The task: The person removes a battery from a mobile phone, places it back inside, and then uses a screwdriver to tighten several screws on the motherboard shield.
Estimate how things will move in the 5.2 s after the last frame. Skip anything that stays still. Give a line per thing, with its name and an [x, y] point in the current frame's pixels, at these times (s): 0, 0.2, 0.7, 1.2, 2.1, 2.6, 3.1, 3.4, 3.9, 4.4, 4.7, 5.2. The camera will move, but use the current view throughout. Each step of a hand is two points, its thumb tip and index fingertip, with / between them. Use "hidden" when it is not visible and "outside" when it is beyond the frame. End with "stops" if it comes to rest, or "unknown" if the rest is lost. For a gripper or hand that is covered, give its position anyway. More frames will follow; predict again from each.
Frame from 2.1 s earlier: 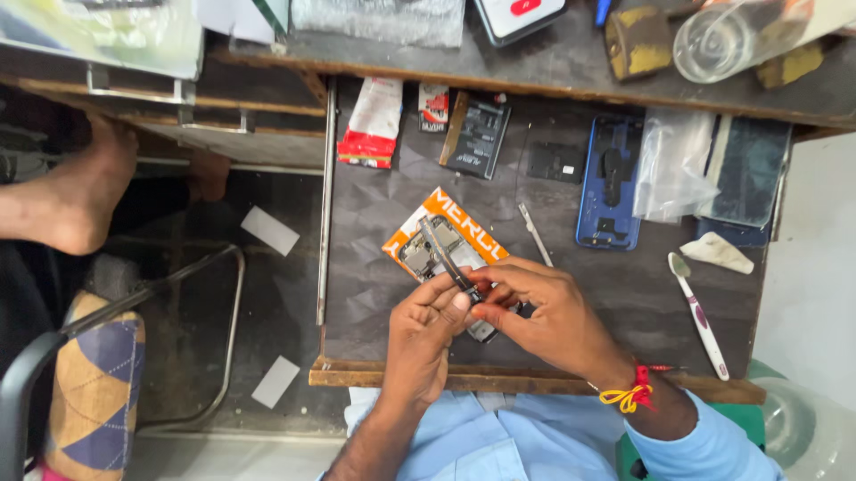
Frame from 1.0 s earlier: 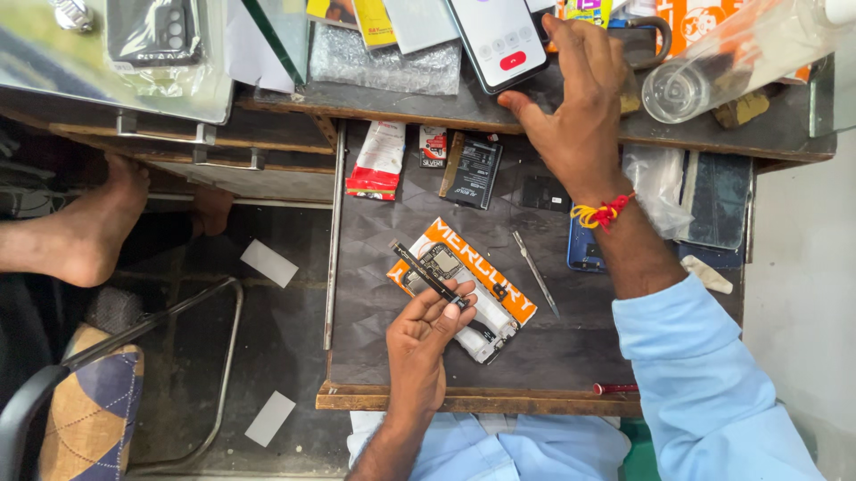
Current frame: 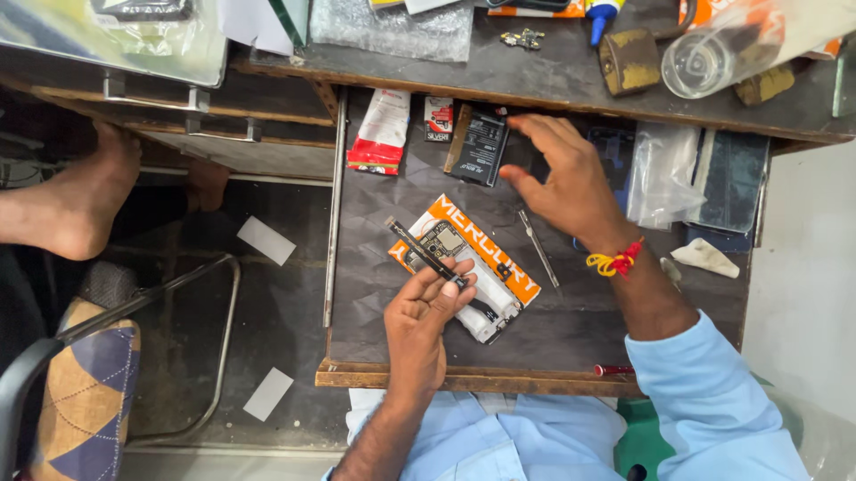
black phone battery: [477, 144] [477, 144] [476, 147] [501, 166] [493, 263] [499, 259] [505, 245] [508, 241] [497, 248] stops
black flex cable with charging board: [427, 254] [411, 259] [373, 278] [382, 272] [402, 258] [378, 257] [383, 257] [394, 261] [403, 245] [407, 248] [394, 254] [398, 269]
left hand: [451, 287]/[451, 259] [433, 284]/[435, 262] [419, 305]/[398, 280] [433, 306]/[412, 285] [445, 274]/[449, 261] [418, 274]/[417, 260] [422, 278]/[405, 260] [430, 283]/[412, 263] [420, 271]/[430, 239] [415, 261]/[435, 246] [413, 270]/[422, 261] [433, 287]/[412, 266]
right hand: [501, 172]/[513, 117] [484, 191]/[500, 110] [478, 192]/[494, 100] [499, 209]/[527, 122] [517, 276]/[523, 209] [530, 266]/[508, 234] [527, 260]/[499, 218] [518, 264]/[509, 212] [507, 272]/[503, 224] [508, 267]/[502, 227] [515, 259]/[503, 226] [515, 258]/[506, 229]

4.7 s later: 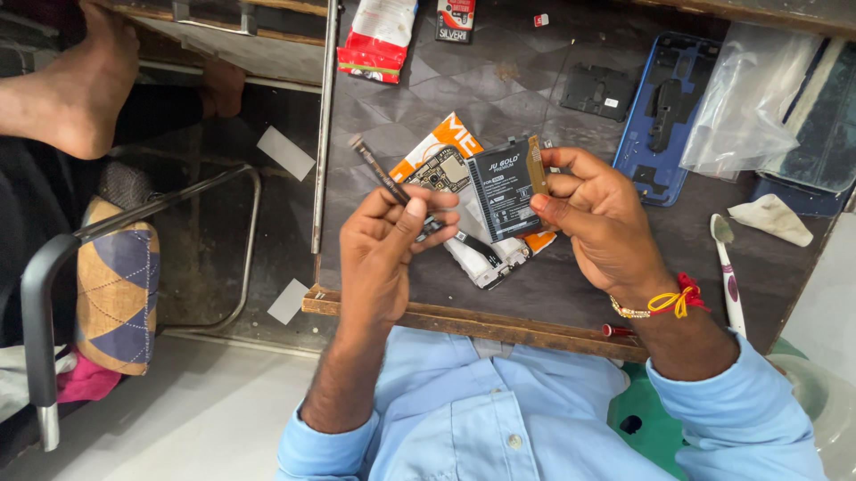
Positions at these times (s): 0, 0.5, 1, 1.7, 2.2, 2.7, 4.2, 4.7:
black phone battery: [510, 188] [510, 188] [511, 186] [511, 186] [532, 180] [550, 110] [494, 114] [494, 114]
black flex cable with charging board: [392, 186] [400, 203] [415, 205] [413, 204] [407, 202] [392, 196] [459, 202] [491, 197]
left hand: [413, 206]/[425, 196] [438, 227]/[416, 201] [442, 221]/[423, 203] [442, 224]/[425, 224] [440, 220]/[424, 218] [436, 214]/[419, 205] [466, 224]/[501, 208] [417, 238]/[429, 225]
right hand: [537, 201]/[529, 159] [539, 199]/[533, 163] [539, 200]/[533, 162] [538, 199]/[533, 161] [563, 189]/[564, 151] [563, 120]/[573, 84] [503, 250]/[491, 222] [526, 233]/[517, 215]

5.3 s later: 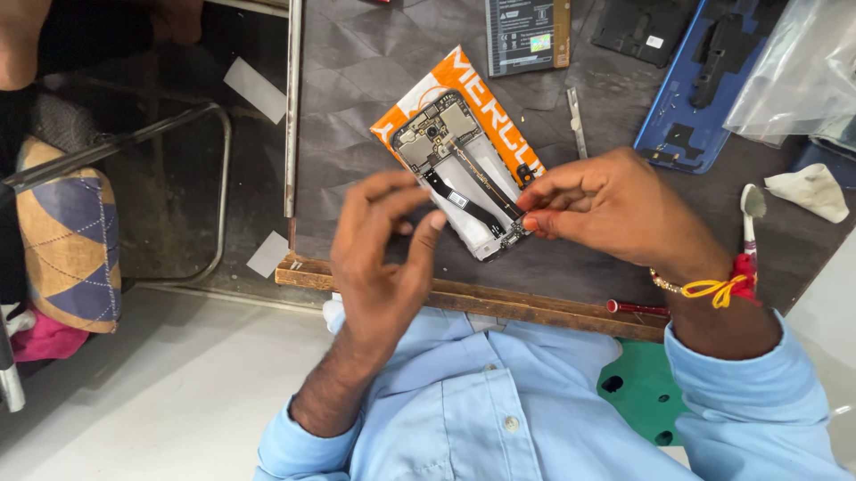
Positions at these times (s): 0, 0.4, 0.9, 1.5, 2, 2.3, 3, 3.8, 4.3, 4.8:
black flex cable with charging board: [488, 182] [508, 170] [503, 179] [472, 199] stops
left hand: [440, 214]/[425, 193] [462, 237]/[463, 233] [461, 237]/[462, 234] [464, 236]/[462, 236] [465, 237]/[460, 235] [480, 247]/[473, 237] [500, 271]/[491, 240] [467, 234]/[444, 226] [457, 228]/[427, 195] [455, 228]/[427, 194]
right hand: [540, 223]/[522, 206] [569, 207]/[553, 190] [557, 221]/[543, 203] [517, 244]/[513, 226] [521, 241]/[515, 224] [527, 234]/[517, 217] [534, 251]/[516, 226] [538, 208]/[541, 190] [520, 198]/[531, 190] [520, 203]/[529, 190]

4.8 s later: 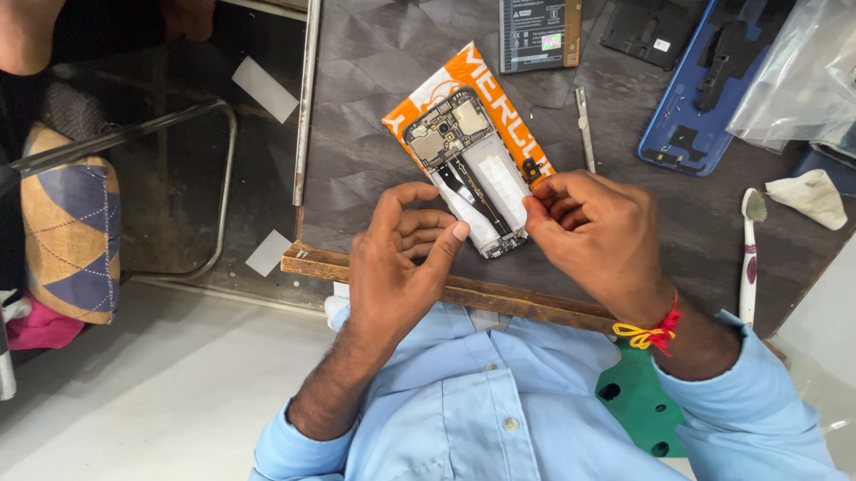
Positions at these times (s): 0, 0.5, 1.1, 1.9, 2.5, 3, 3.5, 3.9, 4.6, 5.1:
black flex cable with charging board: [480, 192] [486, 200] [523, 181] [512, 150] [529, 156] [568, 152] [568, 152] [570, 154] [562, 142] [550, 138]
opened phone chassis with motherboard: [472, 172] [482, 180] [511, 149] [505, 128] [511, 133] [518, 135] [517, 136] [519, 135] [513, 129] [514, 125]
left hand: [461, 225]/[435, 191] [451, 227]/[412, 179] [378, 97]/[531, 63] [397, 28]/[568, 38] [408, 38]/[568, 46] [419, 39]/[581, 65] [419, 40]/[578, 65] [420, 40]/[579, 65] [411, 34]/[571, 57] [407, 29]/[566, 52]
right hand: [526, 203]/[536, 190] [542, 209]/[535, 186] [578, 199]/[576, 164] [557, 225]/[566, 197] [544, 228]/[563, 197] [575, 216]/[586, 197] [572, 223]/[578, 204] [573, 227]/[573, 208] [583, 220]/[556, 209] [557, 236]/[544, 210]

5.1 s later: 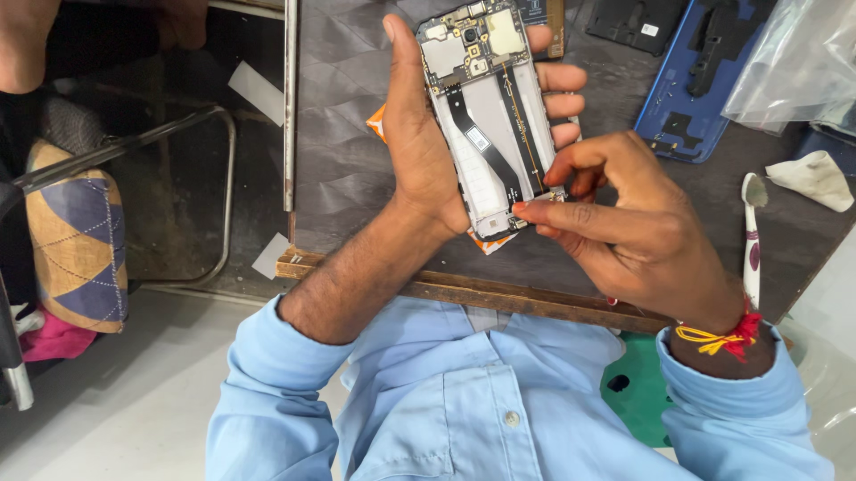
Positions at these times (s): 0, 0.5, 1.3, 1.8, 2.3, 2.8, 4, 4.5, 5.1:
black flex cable with charging board: [520, 131] [528, 128] [527, 129] [546, 130] [533, 131] [544, 135] [536, 142] [537, 146] [536, 150]
left hand: [376, 27]/[538, 41] [378, 34]/[540, 45] [380, 36]/[544, 46] [397, 40]/[553, 56] [390, 42]/[544, 55] [397, 48]/[548, 57] [377, 35]/[550, 40] [383, 43]/[559, 46] [384, 45]/[555, 51]
right hand: [538, 229]/[521, 204] [542, 223]/[521, 210] [536, 227]/[529, 210] [535, 234]/[538, 211] [552, 233]/[530, 217] [544, 231]/[534, 216] [569, 202]/[564, 156] [563, 205]/[559, 161] [571, 199]/[558, 163]

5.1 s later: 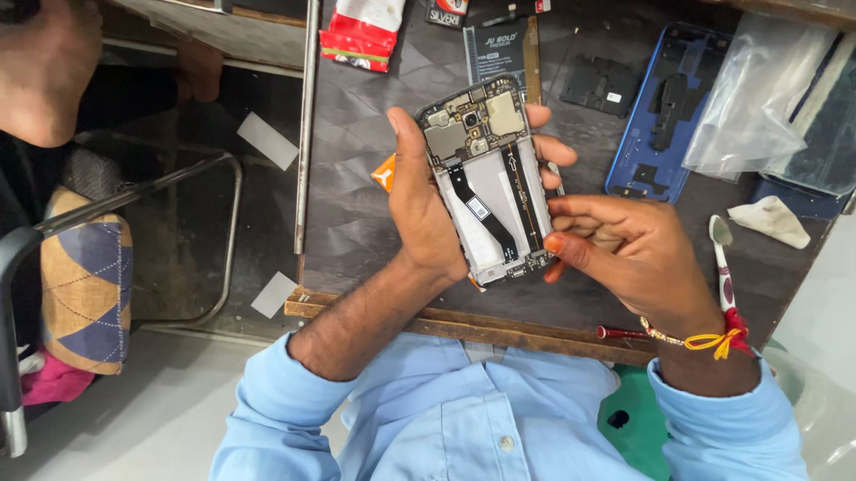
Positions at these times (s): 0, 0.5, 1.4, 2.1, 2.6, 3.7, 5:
left hand: [387, 116]/[533, 121] [385, 112]/[531, 119] [387, 102]/[527, 117] [394, 104]/[531, 119] [401, 107]/[535, 124] [396, 109]/[522, 115] [423, 137]/[535, 134]
right hand: [555, 242]/[542, 210] [557, 261]/[543, 208] [549, 280]/[557, 241] [543, 279]/[552, 246] [544, 281]/[550, 254] [523, 278]/[526, 269] [531, 283]/[528, 265]

